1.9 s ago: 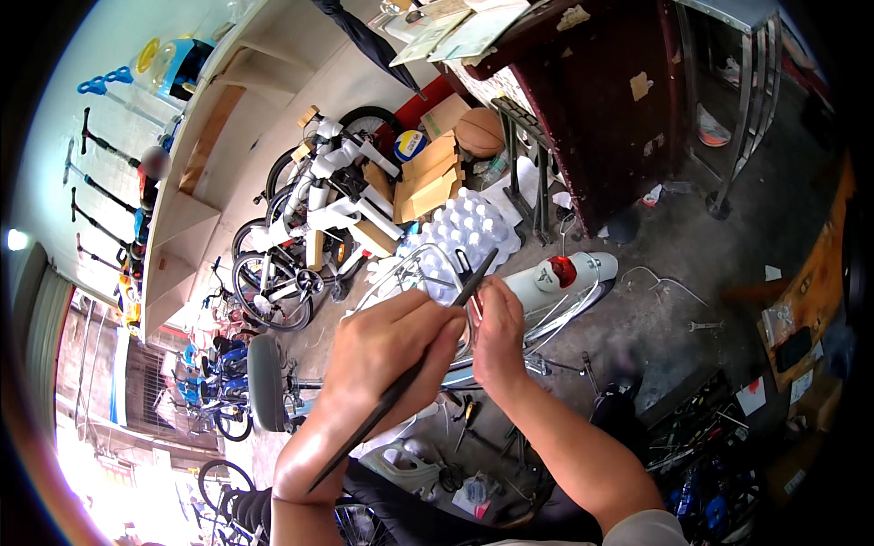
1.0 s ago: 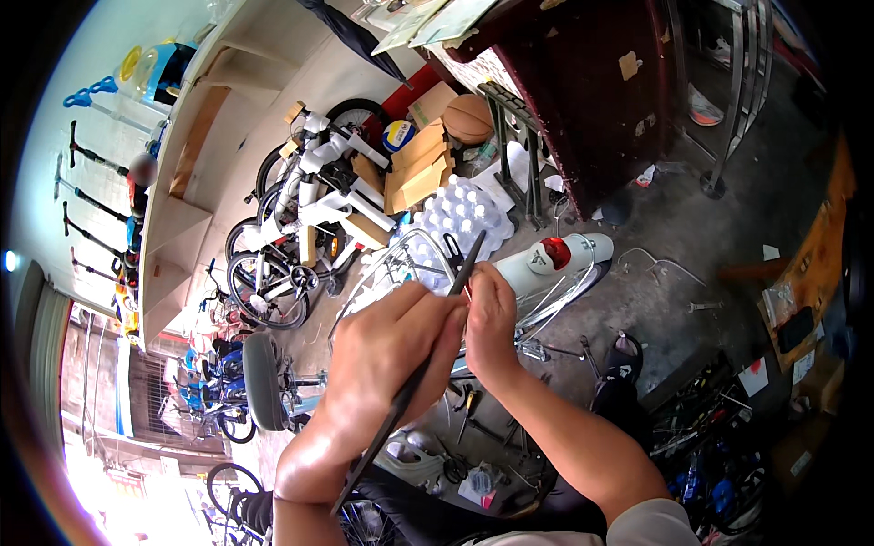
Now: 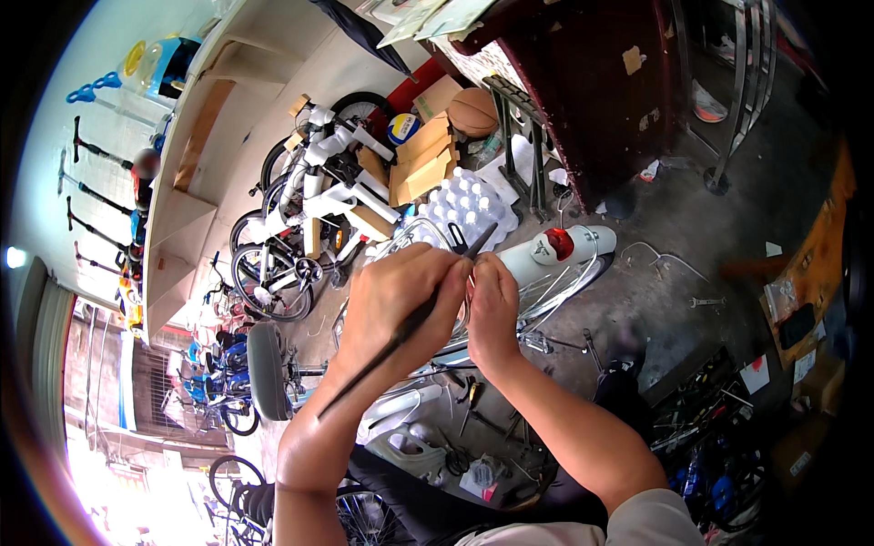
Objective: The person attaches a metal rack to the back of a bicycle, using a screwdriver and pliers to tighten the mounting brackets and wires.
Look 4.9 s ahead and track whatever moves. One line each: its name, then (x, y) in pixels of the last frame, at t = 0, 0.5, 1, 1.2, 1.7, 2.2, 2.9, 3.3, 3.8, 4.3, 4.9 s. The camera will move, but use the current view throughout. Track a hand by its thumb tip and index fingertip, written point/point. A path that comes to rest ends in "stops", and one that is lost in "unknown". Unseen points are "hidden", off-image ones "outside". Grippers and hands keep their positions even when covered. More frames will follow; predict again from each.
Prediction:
long dark metal file: (434, 298) (386, 332) (402, 320) (409, 305) (402, 300) (412, 287) (367, 317) (407, 296) (395, 316) (397, 323) (403, 328)
left hand: (444, 275)/(447, 273) (401, 312)/(410, 312) (414, 300)/(422, 303) (422, 277)/(429, 279) (420, 277)/(421, 285) (434, 257)/(435, 269) (379, 284)/(394, 294) (417, 269)/(423, 276) (424, 293)/(428, 293) (400, 322)/(407, 304) (419, 313)/(425, 304)

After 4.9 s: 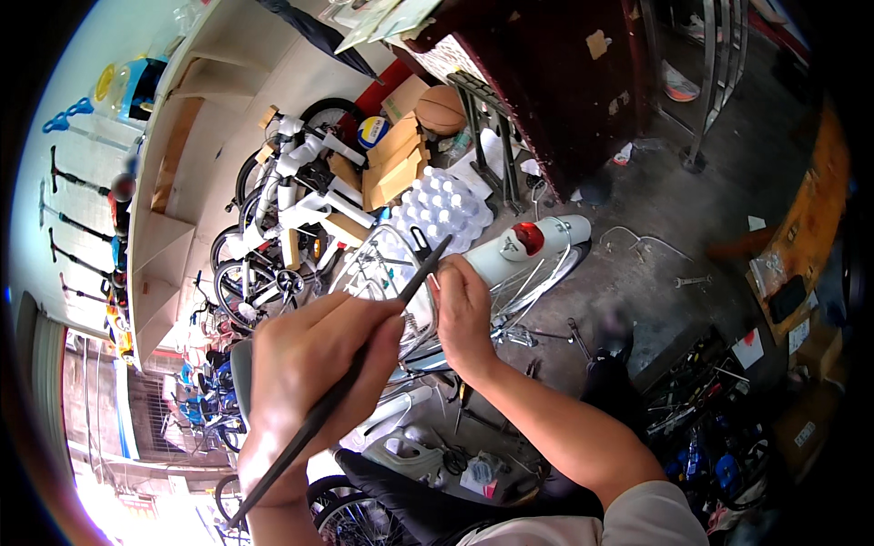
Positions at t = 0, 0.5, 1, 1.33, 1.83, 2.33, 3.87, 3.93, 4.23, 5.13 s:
long dark metal file: (374, 334) (394, 297) (370, 299) (371, 280) (353, 298) (400, 286) (364, 292) (365, 289) (359, 228) (324, 313)
left hand: (389, 318)/(394, 308) (411, 288)/(408, 285) (399, 277)/(394, 280) (398, 256)/(390, 268) (374, 268)/(371, 282) (419, 271)/(411, 270) (389, 299)/(392, 283) (391, 301)/(393, 279) (386, 225)/(393, 232) (284, 341)/(321, 329)
right hand: (443, 265)/(438, 292) (448, 261)/(441, 288) (445, 264)/(439, 291) (439, 265)/(428, 290) (447, 266)/(441, 294) (449, 264)/(443, 291) (436, 271)/(432, 294) (439, 269)/(432, 293) (441, 264)/(430, 292) (470, 273)/(440, 253)

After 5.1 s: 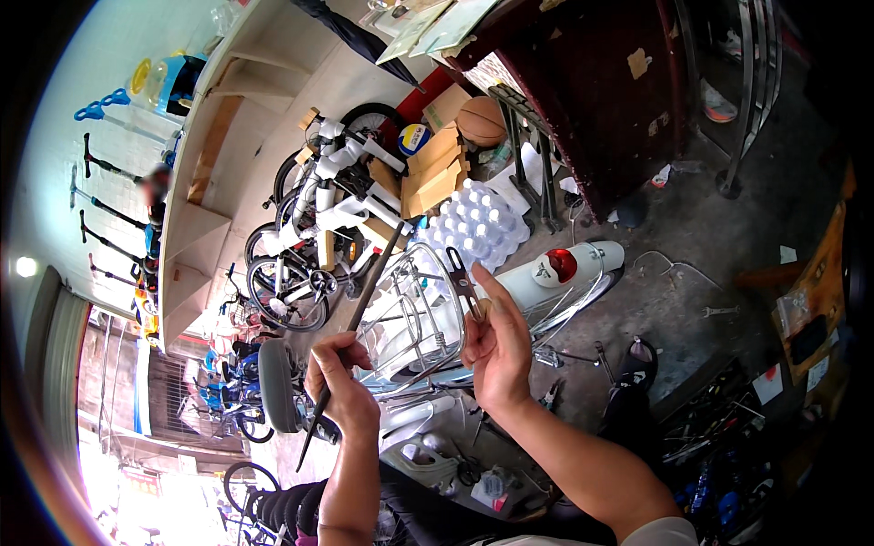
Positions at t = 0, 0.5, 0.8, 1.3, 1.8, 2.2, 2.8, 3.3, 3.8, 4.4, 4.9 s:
long dark metal file: (354, 325) (363, 321) (375, 318) (374, 308) (366, 308) (403, 257) (445, 257) (427, 288) (465, 288) (431, 299) (438, 287)
left hand: (313, 349)/(349, 339) (327, 339)/(362, 331) (341, 346)/(378, 335) (332, 353)/(367, 341) (322, 347)/(351, 330) (382, 246)/(391, 247) (329, 272)/(432, 246) (359, 275)/(407, 334) (474, 255)/(451, 302) (423, 269)/(434, 319) (399, 279)/(424, 319)
right hand: (499, 297)/(472, 275) (500, 290)/(467, 276) (493, 301)/(472, 281) (484, 303)/(473, 287) (480, 298)/(466, 292) (475, 296)/(469, 318) (462, 298)/(462, 322) stops

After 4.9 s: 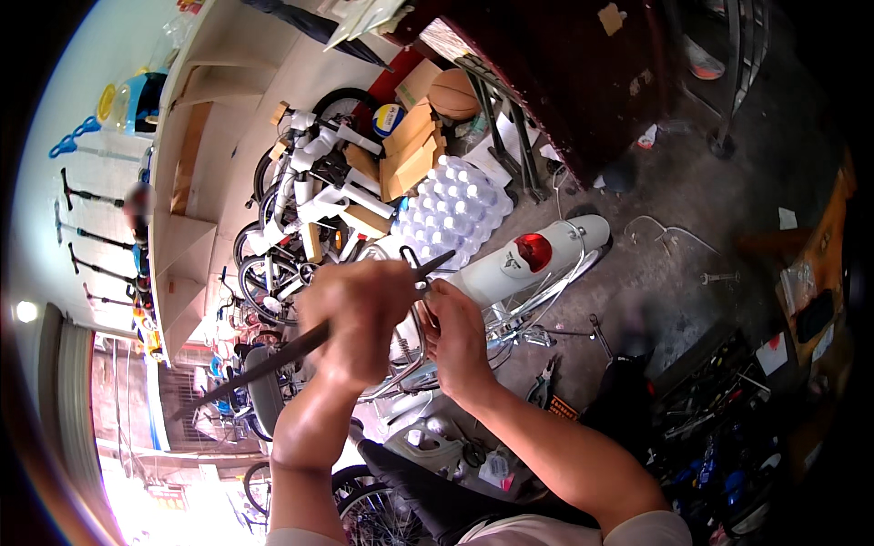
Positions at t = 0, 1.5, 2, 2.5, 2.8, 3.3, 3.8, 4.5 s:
long dark metal file: (374, 300) (367, 317) (352, 332) (381, 303) (375, 309) (373, 324) (389, 308) (390, 317)
left hand: (318, 305)/(371, 331) (314, 329)/(376, 345) (298, 367)/(354, 367) (354, 311)/(378, 336) (329, 306)/(376, 333) (291, 368)/(352, 372) (336, 326)/(385, 342) (354, 346)/(373, 359)

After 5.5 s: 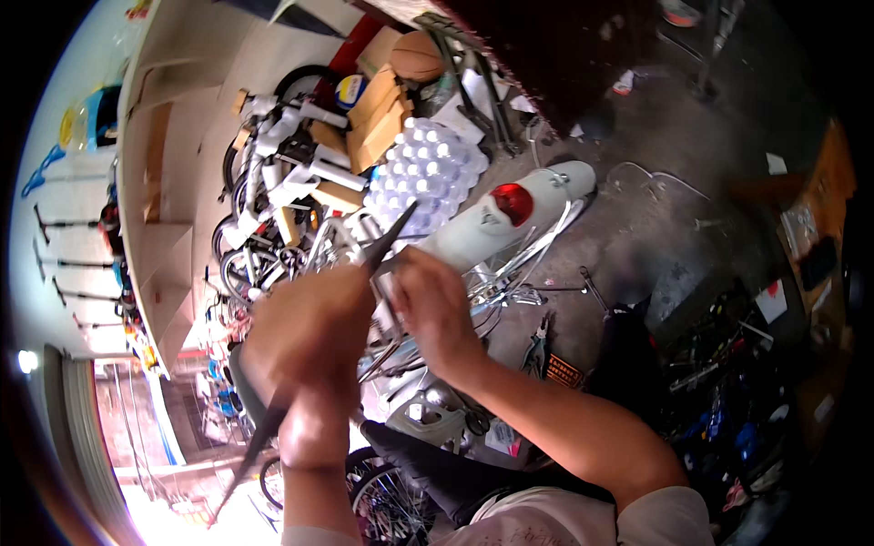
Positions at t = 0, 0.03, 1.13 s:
long dark metal file: (339, 311) (351, 309) (310, 336)
left hand: (267, 368)/(322, 362) (279, 382)/(328, 367) (257, 441)/(330, 381)

